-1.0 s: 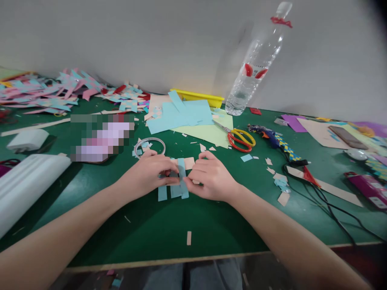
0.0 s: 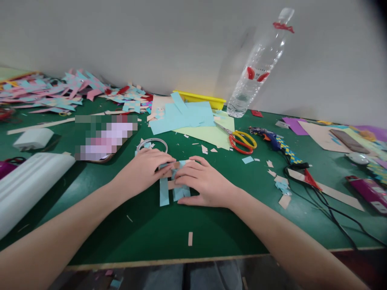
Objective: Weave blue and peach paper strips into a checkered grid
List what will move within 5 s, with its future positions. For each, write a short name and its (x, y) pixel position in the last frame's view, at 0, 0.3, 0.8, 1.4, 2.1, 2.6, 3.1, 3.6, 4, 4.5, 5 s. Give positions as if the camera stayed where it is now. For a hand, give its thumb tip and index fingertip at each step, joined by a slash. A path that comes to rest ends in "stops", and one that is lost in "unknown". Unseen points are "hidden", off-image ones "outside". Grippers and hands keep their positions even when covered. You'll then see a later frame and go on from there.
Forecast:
woven grid of blue and peach paper strips: (174, 182) (181, 176) (181, 177) (181, 178) (178, 180) (179, 181) (180, 181) stops
left hand: (174, 166)/(174, 165) (174, 164)/(174, 164) (170, 185)/(171, 159) (169, 188)/(173, 162) (170, 189)/(177, 160) (172, 190)/(178, 162) (168, 179)/(172, 165) (169, 178)/(171, 167) (170, 194)/(175, 167) (168, 161)/(167, 153) (176, 176)/(171, 162)
right hand: (179, 202)/(176, 185) (194, 186)/(185, 175) (184, 200)/(194, 184) (177, 194)/(183, 160) (170, 202)/(180, 158) (169, 203)/(180, 158) (176, 205)/(181, 161) (198, 184)/(186, 165) (197, 170)/(182, 163) (195, 172)/(189, 162) (194, 172)/(194, 170)

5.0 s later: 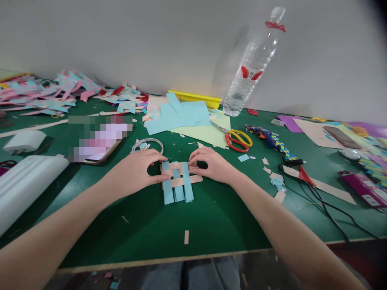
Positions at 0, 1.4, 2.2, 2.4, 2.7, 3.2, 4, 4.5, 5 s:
left hand: (171, 175)/(167, 162) (176, 196)/(178, 163) (178, 197)/(180, 163) (178, 197)/(181, 164) (178, 191)/(183, 170) (176, 191)/(184, 175) (178, 191)/(183, 175) (177, 188)/(182, 170) (174, 184)/(177, 168)
right hand: (189, 171)/(190, 169) (190, 173)/(182, 168) (190, 167)/(182, 165) (190, 165)/(183, 164) (191, 167)/(184, 164) (191, 168)/(189, 165) (193, 169)/(190, 163) (199, 170)/(208, 171) (199, 164)/(204, 170)

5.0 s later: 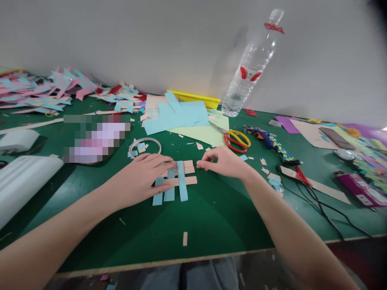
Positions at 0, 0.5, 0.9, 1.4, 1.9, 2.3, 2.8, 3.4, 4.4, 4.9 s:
left hand: (173, 185)/(175, 168) (172, 185)/(175, 167) (173, 185)/(178, 169) (172, 186)/(178, 170) (171, 186)/(177, 169) (172, 185)/(178, 167) (167, 188)/(156, 173) (166, 190)/(158, 176) (177, 183)/(179, 169) (176, 183)/(180, 168)
right hand: (198, 165)/(203, 171) (196, 166)/(197, 168) (196, 165)/(195, 168) (196, 165)/(198, 170) (194, 172)/(196, 176) (193, 175)/(191, 171) (192, 172)/(189, 172) (193, 175)/(189, 173) (192, 167)/(184, 168) (184, 192)/(182, 166)

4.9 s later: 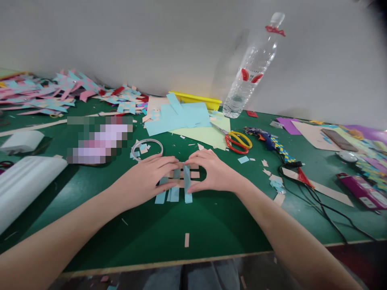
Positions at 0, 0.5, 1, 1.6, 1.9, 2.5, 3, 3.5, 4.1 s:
right hand: (187, 193)/(184, 167) (185, 191)/(185, 172) (184, 174)/(186, 170) (184, 164)/(186, 161) (184, 165)/(186, 152) (184, 161)/(191, 160) (183, 163)/(191, 165) (181, 167)/(190, 166) (185, 166)/(189, 163)

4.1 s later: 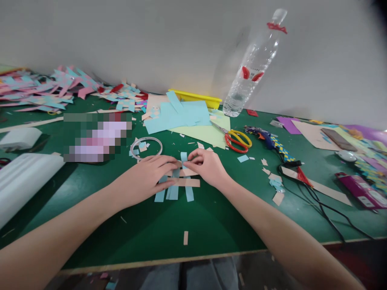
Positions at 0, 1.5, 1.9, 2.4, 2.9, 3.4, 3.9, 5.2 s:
left hand: (177, 181)/(180, 171) (178, 182)/(180, 173) (178, 182)/(180, 172) (179, 181)/(180, 172) (178, 182)/(180, 171) (178, 182)/(179, 173) (178, 181)/(180, 171) (177, 189)/(193, 184)
right hand: (184, 164)/(188, 162) (189, 162)/(201, 172) (190, 162)/(203, 171) (191, 161)/(205, 169) (190, 163)/(205, 171) (193, 154)/(196, 157) (198, 159)/(186, 162) (199, 178)/(205, 180)

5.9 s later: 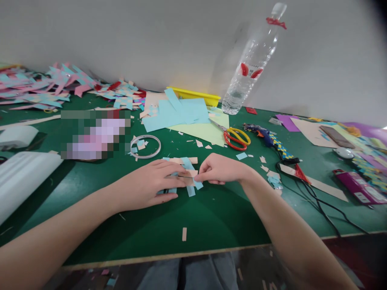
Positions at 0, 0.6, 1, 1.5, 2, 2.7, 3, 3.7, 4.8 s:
left hand: (174, 192)/(193, 186) (176, 196)/(189, 192) (177, 202)/(189, 197) (176, 195)/(184, 193) (176, 185)/(182, 163) (177, 181)/(180, 157) (179, 182)/(183, 158) (182, 190)/(185, 159) (183, 191)/(184, 161)
right hand: (197, 181)/(212, 185) (196, 156)/(201, 162) (192, 163)/(191, 160) (196, 166)/(197, 166) (196, 187)/(201, 177) (191, 191)/(180, 155) (187, 191)/(178, 156) (191, 195)/(179, 154) (187, 193)/(178, 159)

